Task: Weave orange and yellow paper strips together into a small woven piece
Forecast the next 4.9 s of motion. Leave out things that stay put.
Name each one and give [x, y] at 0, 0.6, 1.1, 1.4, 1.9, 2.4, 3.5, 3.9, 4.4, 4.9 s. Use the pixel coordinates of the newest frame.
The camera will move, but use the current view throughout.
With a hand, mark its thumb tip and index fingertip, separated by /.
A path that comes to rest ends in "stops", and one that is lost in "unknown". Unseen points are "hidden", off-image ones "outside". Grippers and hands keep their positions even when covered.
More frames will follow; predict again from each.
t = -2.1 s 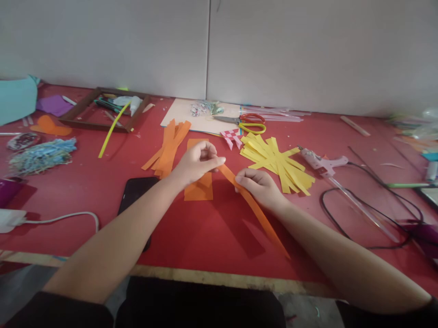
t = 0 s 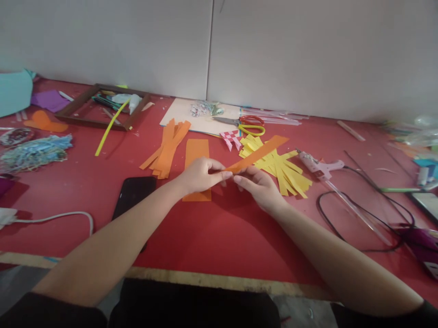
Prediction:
orange paper strip: [249, 160] [247, 166] [248, 167] [244, 171] [242, 171] [237, 175] [230, 180] [227, 188] [222, 188] [223, 192]
left hand: [234, 175]/[226, 184] [238, 184]/[228, 184] [237, 187]/[227, 184] [234, 188]/[225, 185] [236, 182]/[228, 180] [234, 186]/[236, 182] [235, 187]/[241, 183] [233, 190]/[244, 181] [234, 186]/[242, 183] [234, 186]/[246, 178]
right hand: [233, 178]/[234, 177] [235, 177]/[240, 185] [236, 174]/[240, 183] [243, 170]/[247, 180] [238, 171]/[242, 182] [246, 164]/[248, 175] [248, 164]/[251, 174] [250, 162]/[253, 171] [246, 165]/[250, 174] [247, 165]/[250, 176]

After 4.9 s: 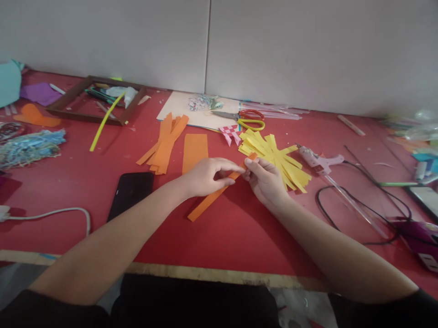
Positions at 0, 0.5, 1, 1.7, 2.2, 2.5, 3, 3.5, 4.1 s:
orange paper strip: [222, 188] [223, 187] [220, 189] [234, 218] [250, 218] [253, 220] [245, 213] [230, 171] [225, 162]
left hand: [234, 181]/[246, 173] [232, 180]/[243, 171] [233, 182]/[244, 172] [237, 171]/[232, 168] [236, 174]/[231, 175] [235, 179]/[231, 180] [235, 168]/[229, 170] [211, 137]/[203, 143] [236, 162]/[228, 165]
right hand: [247, 159]/[250, 171] [246, 160]/[249, 169] [251, 155]/[254, 160] [235, 172]/[240, 176] [237, 171]/[239, 173] [236, 174]/[238, 176] stops

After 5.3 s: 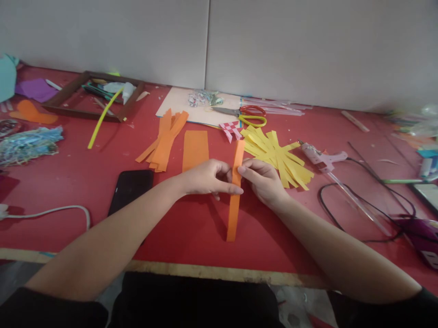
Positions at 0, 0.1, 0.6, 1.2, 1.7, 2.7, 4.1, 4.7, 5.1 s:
orange paper strip: [235, 189] [237, 190] [238, 204] [241, 207] [243, 211] [242, 224] [245, 215] [235, 212] [231, 222]
left hand: [246, 192]/[231, 185] [247, 186]/[231, 180] [238, 168]/[233, 158] [241, 177]/[232, 156] [240, 167]/[231, 167] [239, 172]/[233, 173] [233, 167]/[229, 170] stops
right hand: [240, 167]/[241, 172] [238, 169]/[241, 173] [237, 169]/[238, 174] [240, 166]/[241, 155] [238, 167]/[236, 159] [237, 171]/[238, 173] [237, 169]/[241, 174] [241, 166]/[242, 170] [238, 169]/[239, 173]

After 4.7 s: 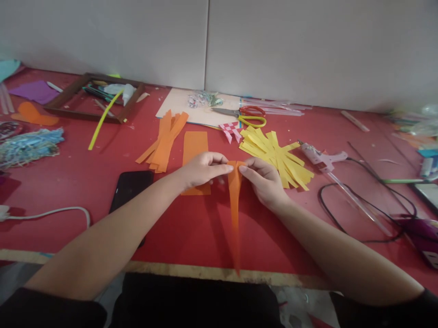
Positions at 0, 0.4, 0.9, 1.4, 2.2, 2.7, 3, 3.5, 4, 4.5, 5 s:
orange paper strip: [235, 212] [231, 223] [230, 222] [226, 208] [230, 206] [232, 205] [231, 206] [235, 209] [243, 217] [232, 200] [235, 203]
right hand: [240, 167]/[241, 171] [238, 170]/[239, 174] [238, 169]/[240, 174] [240, 168]/[241, 173] [237, 170]/[245, 177] [238, 170]/[247, 178] [237, 170]/[241, 177] [237, 170]/[245, 179] [239, 166]/[246, 176] [239, 170]/[239, 174] [240, 167]/[246, 175]

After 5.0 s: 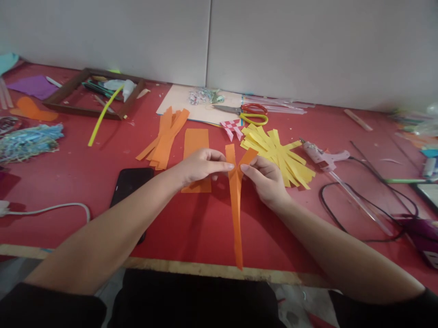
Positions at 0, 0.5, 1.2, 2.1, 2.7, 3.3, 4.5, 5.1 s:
orange paper strip: [235, 200] [243, 203] [244, 199] [241, 187] [241, 184] [242, 178] [239, 177] [238, 172]
left hand: [238, 169]/[226, 173] [238, 171]/[235, 174] [237, 165]/[231, 172] [239, 166]/[227, 173] [243, 179]/[237, 183] [242, 169]/[235, 176] [243, 177]/[237, 181] [239, 163]/[233, 171]

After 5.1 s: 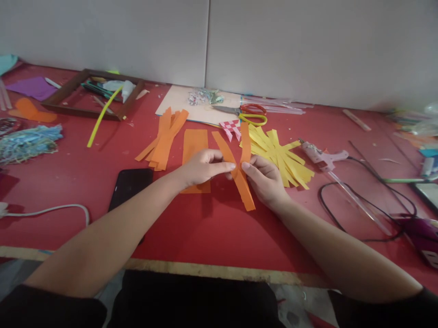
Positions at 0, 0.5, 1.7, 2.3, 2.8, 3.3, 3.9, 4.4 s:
left hand: [238, 164]/[232, 172] [240, 174]/[238, 179] [239, 170]/[233, 177] [240, 170]/[235, 180] [239, 175]/[237, 180] [242, 175]/[239, 178] [240, 170]/[233, 178] [241, 170]/[236, 180]

